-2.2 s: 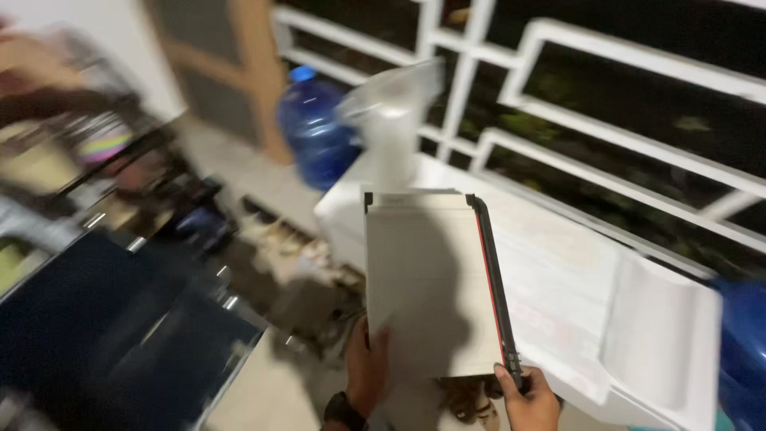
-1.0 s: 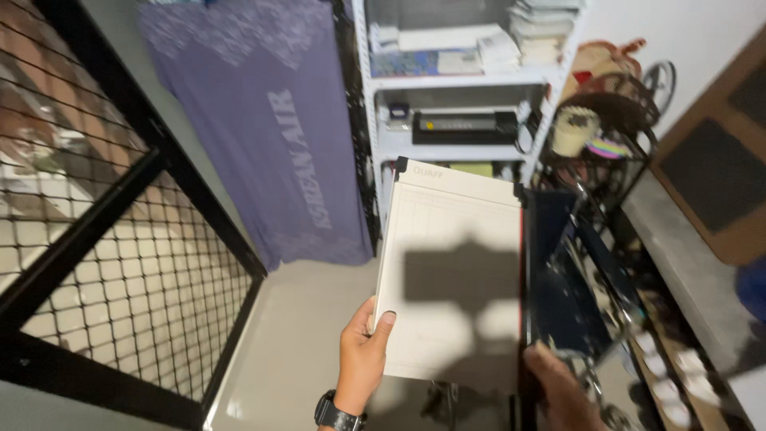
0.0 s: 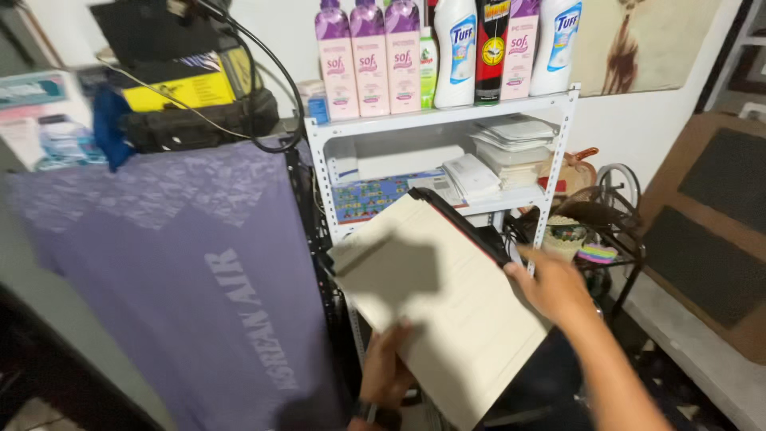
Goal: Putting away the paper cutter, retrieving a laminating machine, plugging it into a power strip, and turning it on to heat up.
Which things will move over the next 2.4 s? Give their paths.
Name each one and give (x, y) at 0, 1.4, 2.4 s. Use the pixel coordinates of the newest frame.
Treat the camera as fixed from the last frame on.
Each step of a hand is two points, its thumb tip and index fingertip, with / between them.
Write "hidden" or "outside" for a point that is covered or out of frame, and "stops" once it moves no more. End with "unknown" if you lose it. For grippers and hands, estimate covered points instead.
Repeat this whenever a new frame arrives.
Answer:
beige paper cutter: (440, 299) (408, 187) (394, 180)
left hand: (413, 325)/(414, 325) (411, 208)/(413, 206) (405, 193)/(402, 193)
right hand: (510, 272)/(518, 253) (462, 193)/(477, 190) (440, 180)/(448, 182)

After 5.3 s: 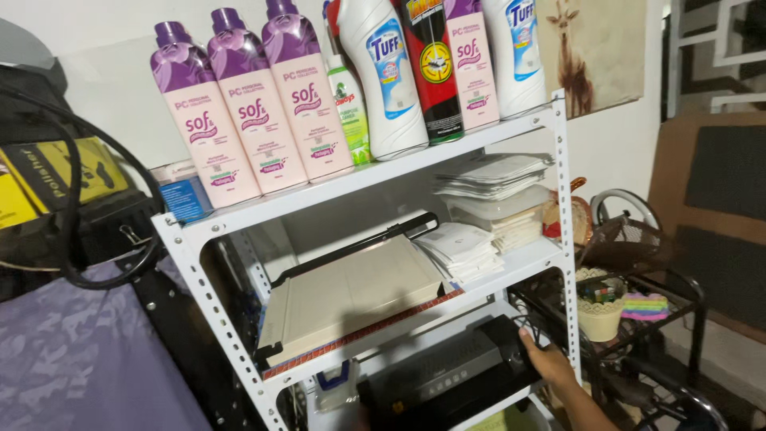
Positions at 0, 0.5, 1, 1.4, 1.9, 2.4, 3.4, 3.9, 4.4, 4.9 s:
black and grey laminator: (449, 377) (451, 378) (461, 414) outside outside hidden hidden hidden hidden hidden
black laminator power cord: (533, 329) (533, 329) (572, 369) (704, 430) hidden hidden hidden hidden hidden hidden
right hand: (521, 332)/(546, 352) (518, 343)/(538, 368) (553, 374)/(578, 405) (673, 422)/outside unknown

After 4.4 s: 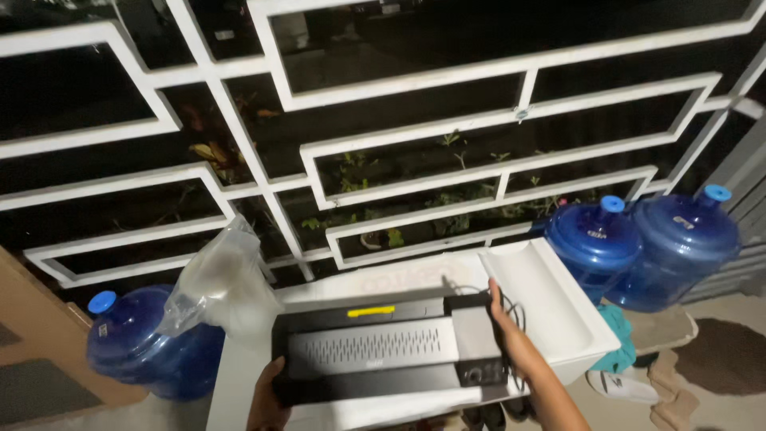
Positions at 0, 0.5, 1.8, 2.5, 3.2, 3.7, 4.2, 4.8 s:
black and grey laminator: (389, 351) (392, 337) (402, 337) (397, 336) (397, 336) (397, 336) (397, 336) hidden
black laminator power cord: (515, 323) (517, 316) (511, 316) (533, 316) (555, 399) (551, 401) (551, 427) (536, 387)
left hand: (282, 361)/(297, 352) (306, 345)/(327, 342) (321, 346)/(329, 357) (378, 347)/(373, 337) (519, 359)/(548, 366) (574, 426)/(585, 421) outside outside
right hand: (495, 306)/(494, 285) (482, 295)/(484, 278) (485, 290)/(476, 282) (530, 326)/(521, 306) outside outside outside outside

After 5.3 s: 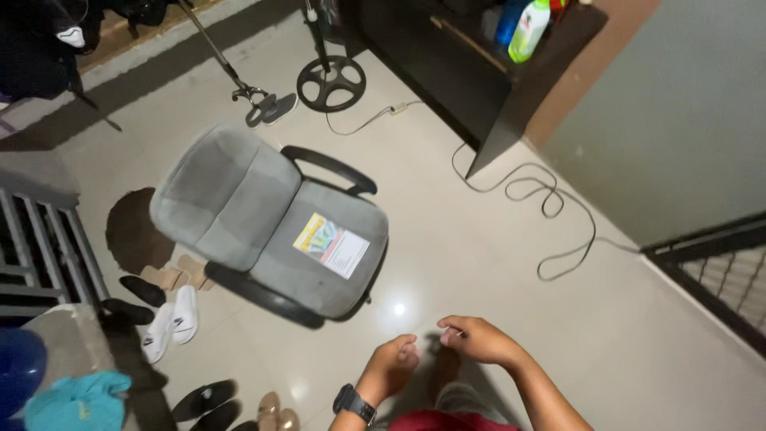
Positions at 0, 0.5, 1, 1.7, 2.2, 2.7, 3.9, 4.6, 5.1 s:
cream power strip: (399, 109) (399, 109) (399, 109) (399, 109) (386, 134) (366, 136) (369, 317) outside outside
thin black fan cord with plug: (353, 132) (353, 132) (353, 132) (353, 132) (335, 140) (329, 142) hidden hidden hidden
left hand: (411, 361)/(417, 347) (432, 226)/(429, 222) (407, 140)/(409, 142) (394, 139)/(397, 142) (390, 126)/(385, 126) (369, 125)/(359, 143) (398, 297)/(400, 299) outside outside
right hand: (446, 344)/(440, 335) (434, 215)/(432, 210) (408, 131)/(404, 136) (395, 123)/(391, 106) (392, 145)/(389, 144) (384, 142)/(372, 136) (382, 319)/(362, 314) outside outside

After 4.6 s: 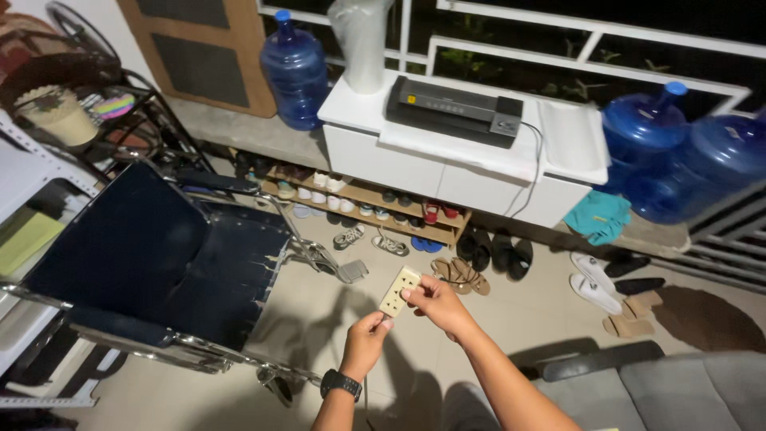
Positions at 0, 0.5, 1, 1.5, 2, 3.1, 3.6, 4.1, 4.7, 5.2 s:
cream power strip: (400, 292) (422, 241) (496, 209) (469, 217) (454, 238) (465, 214) (435, 213) (481, 248) (469, 248) (485, 257)
black laminator power cord: (535, 174) (535, 174) (535, 174) (523, 193) (506, 221) (544, 209) (508, 222) (544, 226) (538, 243) (539, 260)
left hand: (392, 327)/(388, 337) (421, 269)/(423, 267) (497, 227)/(492, 223) (482, 241)/(468, 231) (466, 264)/(460, 255) (486, 232)/(472, 231) (453, 233)/(440, 230) (484, 262)/(476, 266) (472, 270)/(468, 267) (492, 282)/(485, 274)
right hand: (406, 299)/(413, 305) (426, 247)/(442, 252) (499, 210)/(495, 214) (519, 220)/(526, 216) (482, 262)/(481, 271) (477, 279)/(468, 288) (515, 291)/(517, 303) (524, 281)/(514, 271) (547, 292)/(525, 287) (517, 320)/(555, 322)

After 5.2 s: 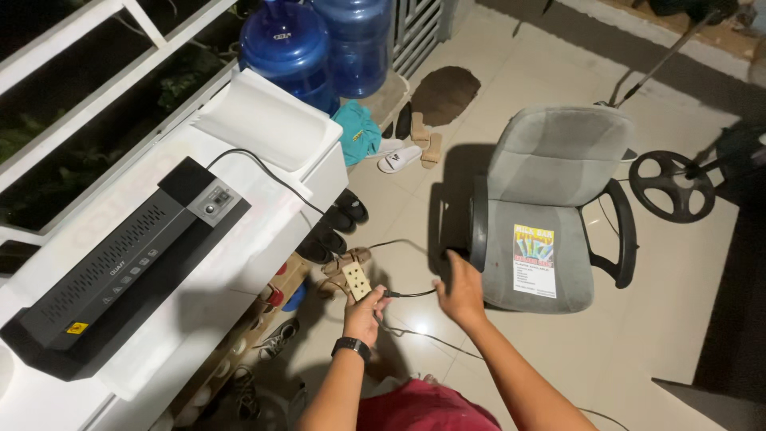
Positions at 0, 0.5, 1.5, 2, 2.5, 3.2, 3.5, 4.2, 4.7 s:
cream power strip: (357, 281) (385, 304) (358, 296) (332, 302) (345, 323) (335, 268) (319, 276) hidden hidden
black laminator power cord: (395, 243) (382, 335) (251, 322) (302, 324) (221, 280) (212, 211) (191, 200) (70, 187) (70, 187)
left hand: (387, 288)/(371, 286) (376, 298)/(390, 298) (359, 295)/(352, 284) (325, 303)/(324, 294) (334, 314)/(327, 309) (327, 282)/(331, 277) (323, 291)/(327, 285) (294, 298)/(299, 284) (215, 256)/(209, 241)
right hand: (435, 285)/(450, 253) (410, 302)/(404, 293) (369, 287)/(368, 281) (432, 276)/(431, 271) (387, 251)/(376, 245) (361, 258)/(373, 257) (346, 257)/(357, 260) (317, 263)/(321, 259) (278, 244)/(273, 232)

